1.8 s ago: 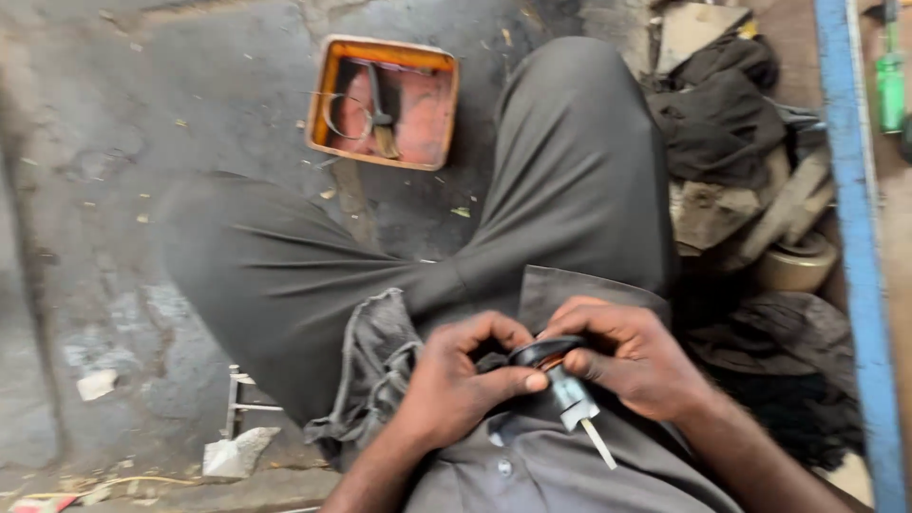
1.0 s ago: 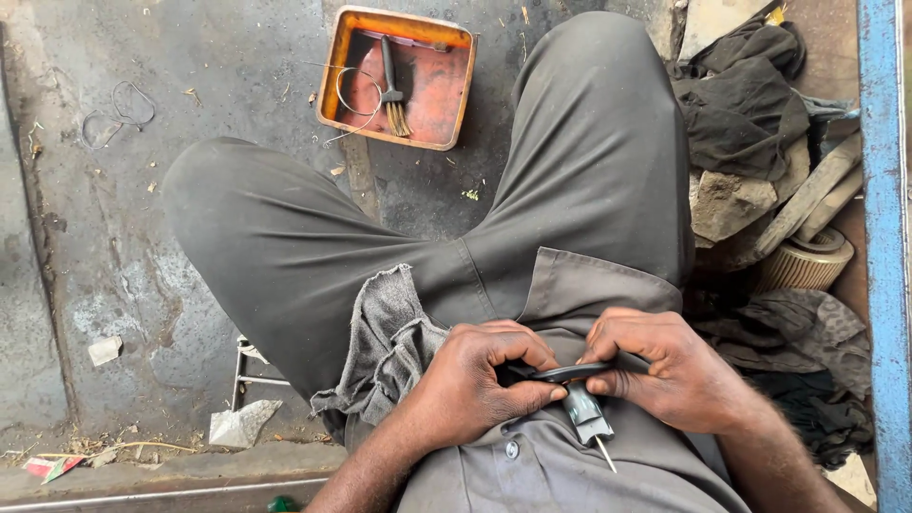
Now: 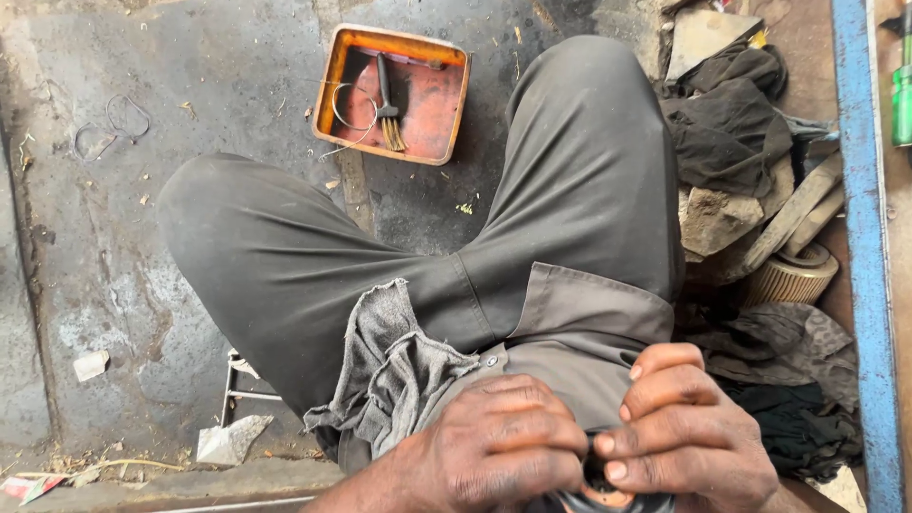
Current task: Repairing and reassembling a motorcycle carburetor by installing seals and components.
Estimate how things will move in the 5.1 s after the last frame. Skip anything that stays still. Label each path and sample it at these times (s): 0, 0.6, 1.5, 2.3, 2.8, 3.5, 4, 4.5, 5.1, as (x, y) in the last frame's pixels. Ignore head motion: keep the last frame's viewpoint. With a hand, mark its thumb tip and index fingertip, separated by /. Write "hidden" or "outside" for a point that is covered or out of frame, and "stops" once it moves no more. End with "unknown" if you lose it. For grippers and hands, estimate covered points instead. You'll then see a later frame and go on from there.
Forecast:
carburetor slide with black rubber diaphragm and needle: (606, 492) (606, 497) (582, 415) (574, 457) (551, 467) (573, 449) (563, 395) (579, 375) (576, 327)
left hand: (567, 498)/(570, 474) (577, 480)/(568, 491) (576, 417)/(558, 385) (557, 445)/(552, 418) (546, 462)/(537, 450) (536, 453)/(518, 433) (538, 372)/(529, 358) (541, 357)/(524, 353) (533, 343)/(533, 303)
right hand: (623, 498)/(614, 465) (641, 498)/(629, 479) (589, 406)/(596, 400) (590, 455)/(582, 429) (563, 483)/(565, 441) (597, 440)/(588, 417) (596, 377)/(572, 374) (601, 333)/(574, 337) (600, 295)/(568, 308)

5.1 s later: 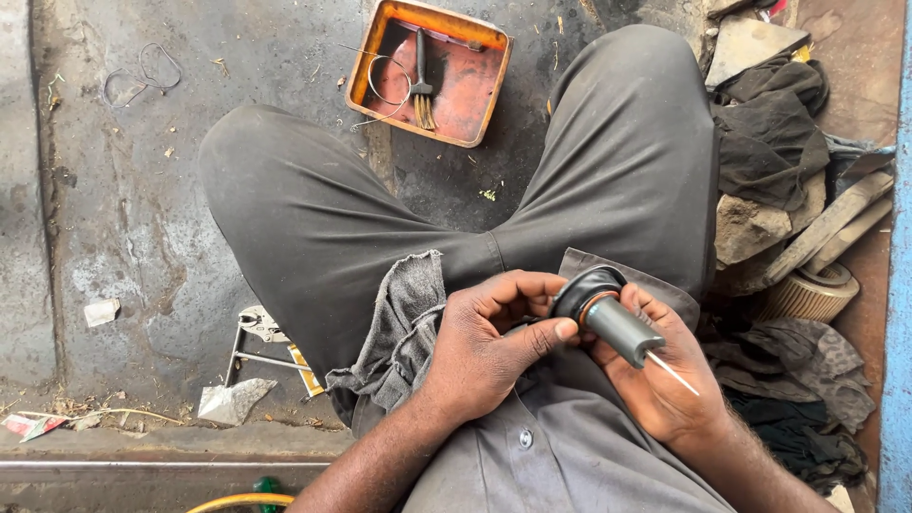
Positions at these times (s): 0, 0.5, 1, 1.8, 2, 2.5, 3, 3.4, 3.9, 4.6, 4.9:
carburetor slide with black rubber diaphragm and needle: (610, 316) (552, 305) (554, 300) (558, 305) (559, 303) (558, 304) (575, 306) (604, 293) (580, 300) (570, 360) (556, 378)
left hand: (569, 327)/(571, 288) (563, 333)/(549, 279) (565, 327)/(538, 289) (569, 329)/(539, 291) (575, 332)/(545, 295) (572, 333)/(551, 298) (600, 364)/(559, 289) (549, 319)/(543, 259) (552, 319)/(552, 271) (541, 362)/(559, 325) (533, 363)/(544, 343)
right hand: (635, 288)/(599, 298) (610, 287)/(575, 287) (614, 304)/(594, 297) (609, 324)/(599, 317) (603, 324)/(597, 309) (602, 314)/(582, 296) (615, 301)/(590, 285) (656, 282)/(609, 259) (626, 292)/(600, 272) (622, 350)/(597, 330) (605, 369)/(581, 344)

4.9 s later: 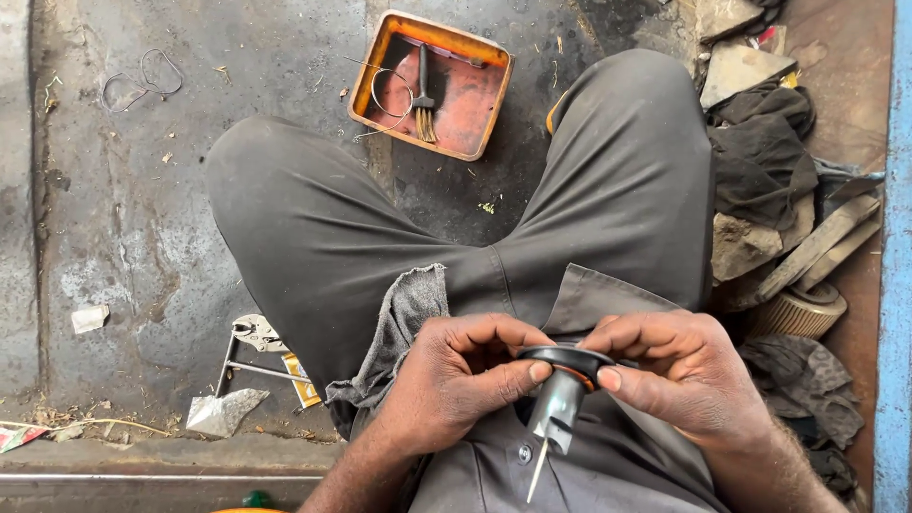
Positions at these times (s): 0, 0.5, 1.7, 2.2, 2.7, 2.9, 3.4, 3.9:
carburetor slide with black rubber diaphragm and needle: (563, 389) (554, 420) hidden hidden (604, 285) (615, 274) (648, 297) (644, 308)
left hand: (541, 373)/(552, 353) (556, 396)/(563, 383) unknown
right hand: (611, 381)/(586, 357) (595, 411)/(578, 365) unknown

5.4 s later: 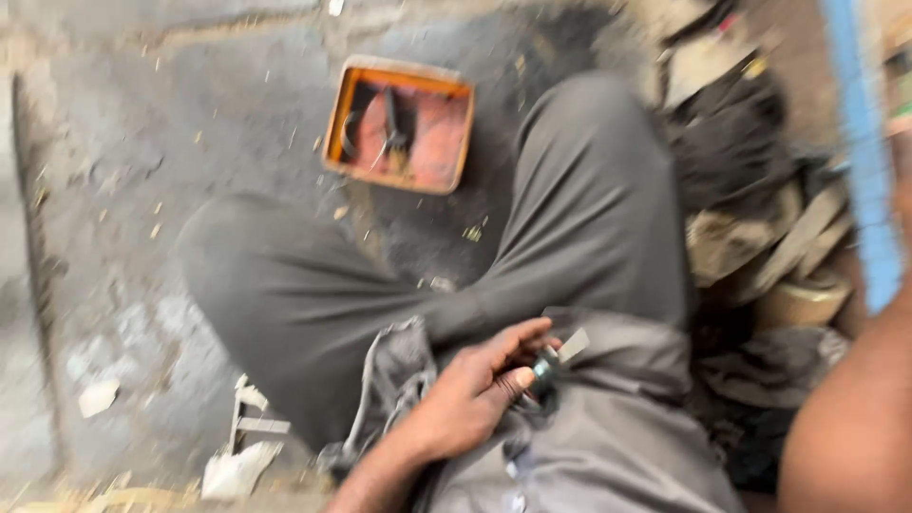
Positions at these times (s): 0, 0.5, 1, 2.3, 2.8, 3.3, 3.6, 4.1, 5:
carburetor slide with black rubber diaphragm and needle: (542, 373) (384, 339) (296, 355) (288, 370) (284, 366) (280, 372) (280, 375) (286, 368) (419, 363)
green-handled screwdriver: hidden (635, 293) (396, 346) (347, 348) (349, 346) (341, 354) (339, 358) (334, 373) (458, 313)
left hand: (525, 364)/(546, 330) (412, 361)/(391, 321) (330, 358)/(279, 358) (325, 368)/(272, 374) (303, 365)/(267, 362) (307, 371)/(262, 374) (309, 380)/(259, 383) (313, 370)/(269, 376) (369, 405)/(343, 365)

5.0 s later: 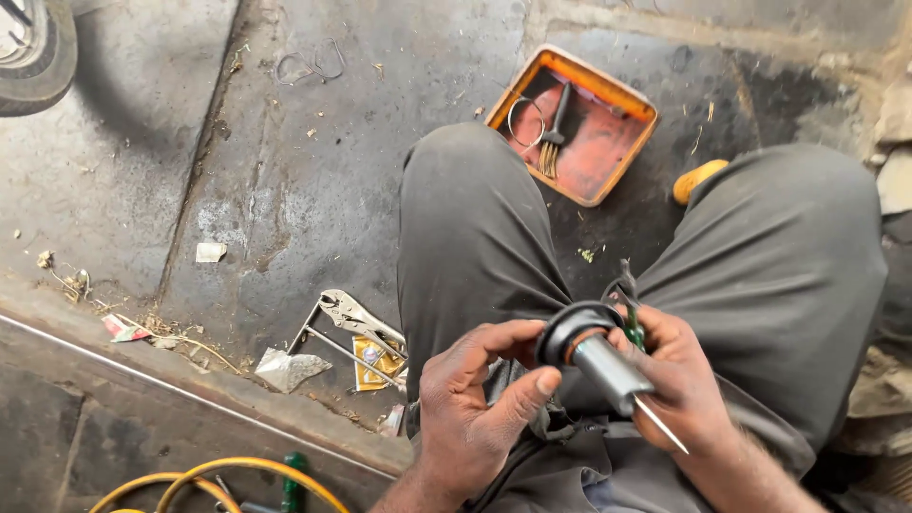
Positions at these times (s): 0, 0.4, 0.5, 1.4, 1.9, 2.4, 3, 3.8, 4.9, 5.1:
carburetor slide with black rubber diaphragm and needle: (596, 356) (597, 367) (591, 368) (642, 310) (665, 305) (665, 313) (681, 347) (526, 303) (644, 331) (656, 332)
green-handled screwdriver: (631, 321) (641, 334) (639, 338) (727, 302) (766, 314) (803, 345) (811, 386) outside outside outside
yellow-orange seal ring: hidden hidden hidden hidden outside outside outside outside (911, 315) (694, 441)
left hand: (556, 378)/(535, 326) (555, 359)/(554, 319) (552, 357)/(551, 312) (605, 311)/(594, 269) (694, 329)/(671, 268) (687, 344)/(668, 282) (716, 401)/(689, 367) (511, 267)/(499, 282) (650, 362)/(645, 283) (665, 359)/(631, 260)
right hand: (613, 335)/(591, 329) (624, 346)/(602, 339) (621, 349)/(602, 345) (691, 311)/(669, 308) (711, 310)/(684, 311) (732, 338)/(690, 299) (709, 368)/(703, 334) outside outside (725, 431)/(707, 422)

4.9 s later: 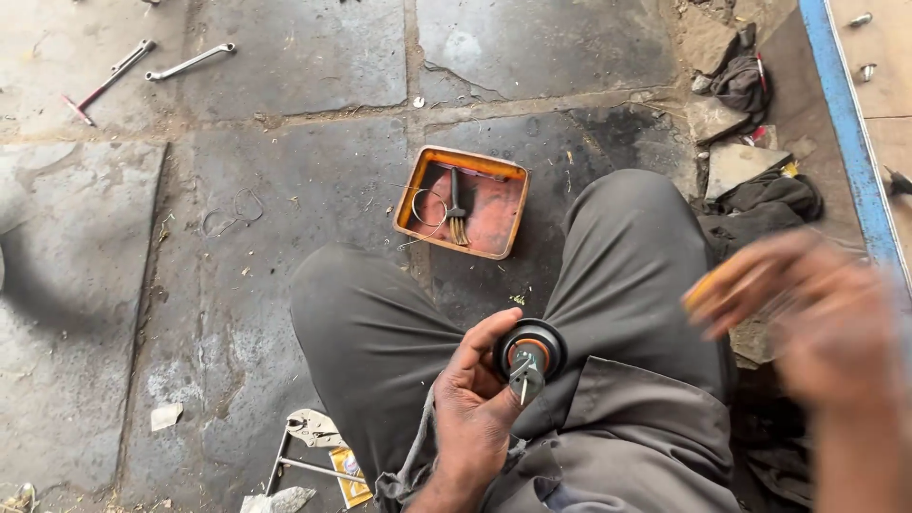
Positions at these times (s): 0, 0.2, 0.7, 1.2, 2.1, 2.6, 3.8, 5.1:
carburetor slide with black rubber diaphragm and needle: (529, 358) (537, 356) (553, 365) (557, 370) (575, 374) (577, 376) (593, 396) (596, 404)
yellow-orange seal ring: (708, 286) (584, 434) (579, 420) (596, 401) (596, 396) (597, 397) (583, 380) (582, 393)
left hand: (542, 382)/(516, 320) (550, 375)/(502, 306) (570, 394)/(537, 328) (566, 397)/(534, 332) (591, 422)/(563, 339) (576, 411)/(562, 343) (570, 400)/(577, 368) (567, 418)/(578, 380)
right hand: (792, 253)/(750, 287) (611, 420)/(599, 417) (609, 422)/(604, 400) (628, 405)/(618, 384) (615, 379)/(602, 366) (622, 390)/(612, 372) (612, 384)/(610, 364) (609, 391)/(601, 361)

